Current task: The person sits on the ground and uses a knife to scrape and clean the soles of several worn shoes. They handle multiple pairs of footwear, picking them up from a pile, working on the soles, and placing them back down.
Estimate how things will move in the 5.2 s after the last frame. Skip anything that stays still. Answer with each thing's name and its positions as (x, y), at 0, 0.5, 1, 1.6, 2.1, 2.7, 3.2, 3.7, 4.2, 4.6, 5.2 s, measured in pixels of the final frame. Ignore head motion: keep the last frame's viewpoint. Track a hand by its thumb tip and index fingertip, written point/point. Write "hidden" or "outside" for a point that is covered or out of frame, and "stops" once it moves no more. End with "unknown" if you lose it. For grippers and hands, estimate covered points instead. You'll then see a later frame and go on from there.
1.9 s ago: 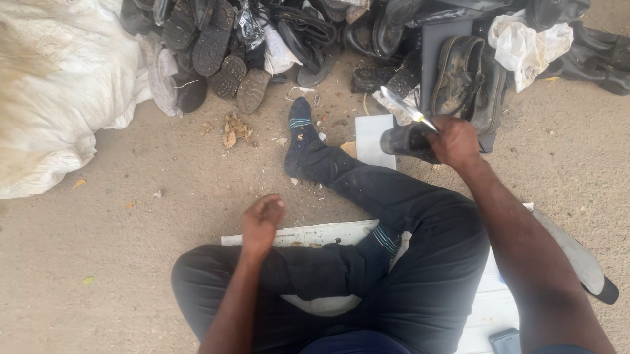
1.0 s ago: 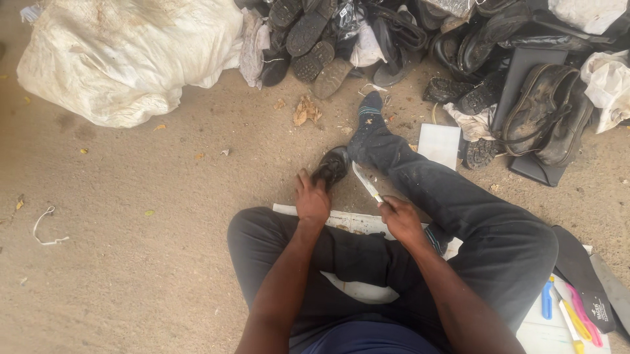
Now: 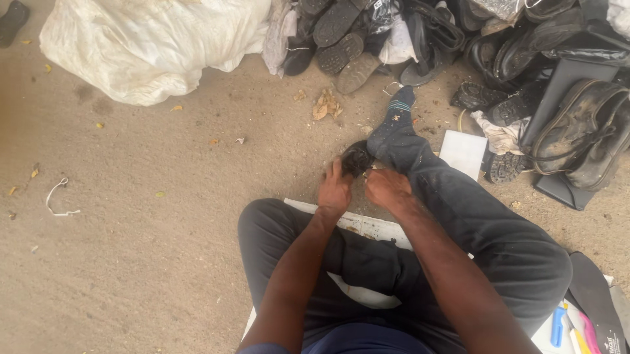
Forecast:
knife with yellow and white handle: (366, 174) (360, 184) (358, 188) (361, 198) (353, 205) (362, 207) (370, 212) (373, 223) (374, 224) (377, 224) (379, 208)
small shiny black shoe: (354, 160) (352, 163) (351, 165) (351, 167) (351, 167) (359, 172) (365, 177) (370, 179) (374, 179) (378, 182) (353, 197)
left hand: (348, 183)/(348, 178) (345, 184)/(342, 185) (343, 185)/(343, 179) (341, 185)/(339, 179) (346, 187)/(342, 180) (362, 194)/(361, 191) (372, 197)/(370, 194) (379, 190)/(379, 191) (383, 173)/(382, 173) (388, 188)/(390, 183) (368, 200)/(367, 195)
right hand: (372, 184)/(374, 182) (366, 197)/(370, 188) (367, 206)/(370, 190) (364, 204)/(362, 202) (353, 214)/(349, 218) (362, 211)/(358, 217) (371, 219)/(364, 220) (369, 229)/(367, 230) (368, 227)/(364, 225) (371, 229)/(367, 230) (379, 215)/(378, 214)

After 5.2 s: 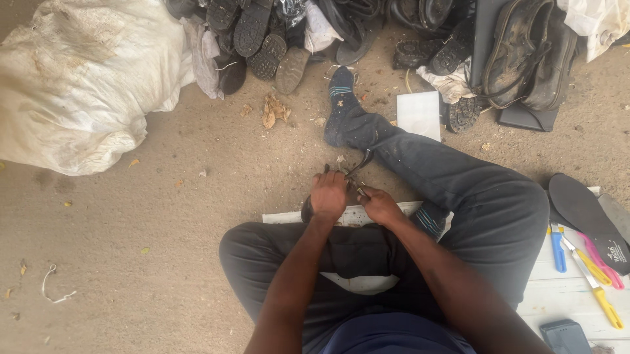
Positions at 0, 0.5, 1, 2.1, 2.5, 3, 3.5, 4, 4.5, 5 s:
knife with yellow and white handle: (359, 190) (365, 202) (356, 189) (356, 220) (360, 202) (354, 222) (353, 238) (348, 236) (344, 186) (352, 192)
left hand: (345, 186)/(343, 182) (345, 174)/(342, 173) (339, 169)/(337, 168) (328, 166)/(331, 167) (340, 177)/(338, 172) (334, 177)/(332, 167) (330, 175)/(331, 166) (315, 171)/(319, 167) (324, 183)/(307, 167) (328, 181)/(322, 186)
right hand: (360, 197)/(360, 196) (367, 209)/(368, 211) (358, 198)/(360, 202) (361, 232)/(366, 237) (364, 212)/(367, 217) (357, 228)/(362, 236) (356, 248)/(359, 251) (354, 257)/(356, 254) (346, 191)/(346, 177) (355, 197)/(350, 183)

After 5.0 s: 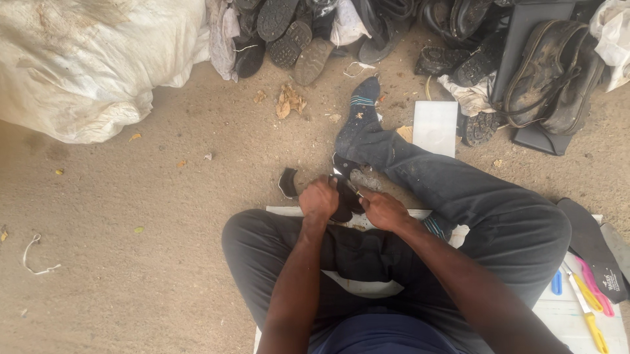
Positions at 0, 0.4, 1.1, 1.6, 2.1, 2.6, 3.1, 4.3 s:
knife with yellow and white handle: (357, 194) (343, 200) (378, 215) (411, 173) (392, 181) (375, 190) (327, 177) (358, 195)
small shiny black shoe: (343, 189) (341, 194) (372, 239) (354, 165) (313, 155) (330, 162) (325, 161) (340, 159)
black shoe upper with strap: hidden hidden (337, 261) (296, 158) (287, 183) (297, 167) (287, 185) (293, 173)
left hand: (334, 179)/(327, 184) (325, 187)/(316, 193) (355, 243)/(341, 246) (330, 151)/(330, 144) (312, 163)/(296, 148) (319, 174)/(325, 156) (312, 180)/(309, 163) (314, 166)/(306, 171)
right hand: (360, 199)/(357, 184) (351, 206)/(347, 196) (397, 227)/(391, 213) (415, 197)/(416, 180) (400, 201)/(401, 185) (385, 209)/(389, 193) (336, 185)/(335, 176) (361, 205)/(361, 198)

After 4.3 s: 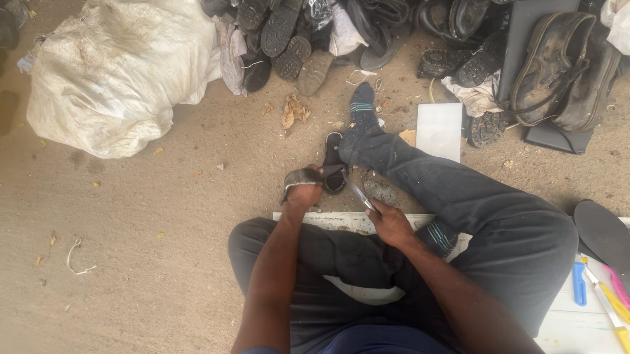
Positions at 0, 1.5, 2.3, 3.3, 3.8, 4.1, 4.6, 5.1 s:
knife with yellow and white handle: (365, 201) (325, 175) (314, 177) (362, 199) (355, 210) (370, 185) (427, 136) (493, 118)
small shiny black shoe: (335, 165) (294, 190) (302, 204) (339, 197) (339, 197) (330, 194) hidden hidden
black shoe upper with strap: (302, 180) (245, 210) (28, 214) hidden hidden hidden hidden hidden
worn grey insole scrap: (379, 191) (269, 185) outside hidden hidden hidden hidden hidden
left hand: (322, 173)/(315, 178) (267, 183)/(260, 184) outside (377, 177)/(361, 145) (305, 192)/(293, 172) (322, 211)/(316, 185) (167, 116)/(134, 103) (312, 182)/(305, 174)
right hand: (368, 210)/(369, 203) (327, 187)/(327, 179) (320, 188)/(320, 181) (363, 203)/(364, 198) (365, 219)/(368, 208) (383, 201)/(388, 190) (420, 152)/(427, 144) (464, 127)/(493, 140)

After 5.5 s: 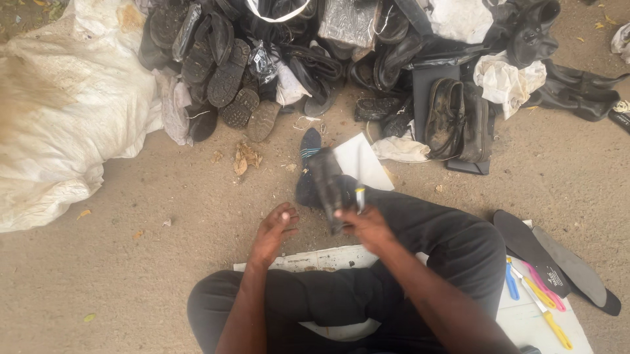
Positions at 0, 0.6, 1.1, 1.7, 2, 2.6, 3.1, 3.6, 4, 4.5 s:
knife with yellow and white handle: (360, 199) (413, 136) (440, 136) (478, 136) (501, 136) (354, 227) (340, 230) (337, 231) (334, 233) (305, 221)
small dusty black shoe: (327, 189) (258, 222) (260, 224) (261, 229) (270, 227) (270, 223) (284, 207) (282, 202) (284, 199) (289, 203)
crumpled white paper: (401, 148) (393, 152) (360, 172) (567, 97) hidden hidden hidden hidden hidden hidden
flat white rectangular sheet: (362, 163) (362, 163) (344, 161) (547, 69) hidden hidden hidden hidden hidden hidden
left hand: (288, 214)/(289, 204) (277, 224)/(250, 216) (272, 222)/(265, 214) (276, 228)/(249, 213) (263, 207)/(228, 211) (256, 234)/(251, 211) (277, 217)/(269, 207) (277, 216)/(274, 208) (278, 220)/(277, 211) (280, 222)/(282, 219)
right hand: (337, 212)/(345, 214) (405, 152)/(413, 146) (369, 179)/(379, 176) (538, 116)/(546, 99) (485, 156)/(486, 139) (362, 244)/(359, 251) (353, 249)/(350, 257) (354, 251)/(348, 255) (340, 244)/(341, 241) (313, 228)/(312, 220)

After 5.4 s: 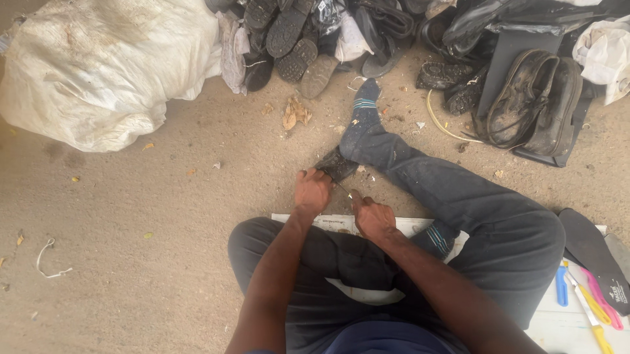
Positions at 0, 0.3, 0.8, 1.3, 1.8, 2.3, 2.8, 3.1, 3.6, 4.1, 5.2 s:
knife with yellow and white handle: (348, 194) (351, 194) (347, 192) (339, 204) (363, 210) (360, 212) (353, 221) (358, 219) (373, 206) (381, 201) (369, 201)
small dusty black shoe: (335, 166) (335, 166) (334, 167) (335, 168) (354, 178) (356, 180) (357, 179) (357, 178) (347, 174) (350, 173) (333, 186)
left hand: (332, 185)/(328, 184) (332, 181)/(330, 180) (329, 182)/(327, 179) (330, 181)/(329, 181) (354, 184)/(356, 185) (353, 184)/(351, 183) (349, 176)/(350, 177) (334, 201)/(343, 193) (367, 199)/(365, 194) (376, 184)/(371, 186) (348, 166)/(347, 171)
right hand: (355, 207)/(356, 192) (358, 205)/(358, 191) (352, 198)/(350, 198) (343, 211)/(338, 215) (362, 215)/(363, 217) (359, 221)/(356, 221) (348, 229)/(346, 226) (353, 224)/(349, 225) (375, 213)/(374, 208) (384, 208)/(383, 210) (371, 208)/(373, 201)

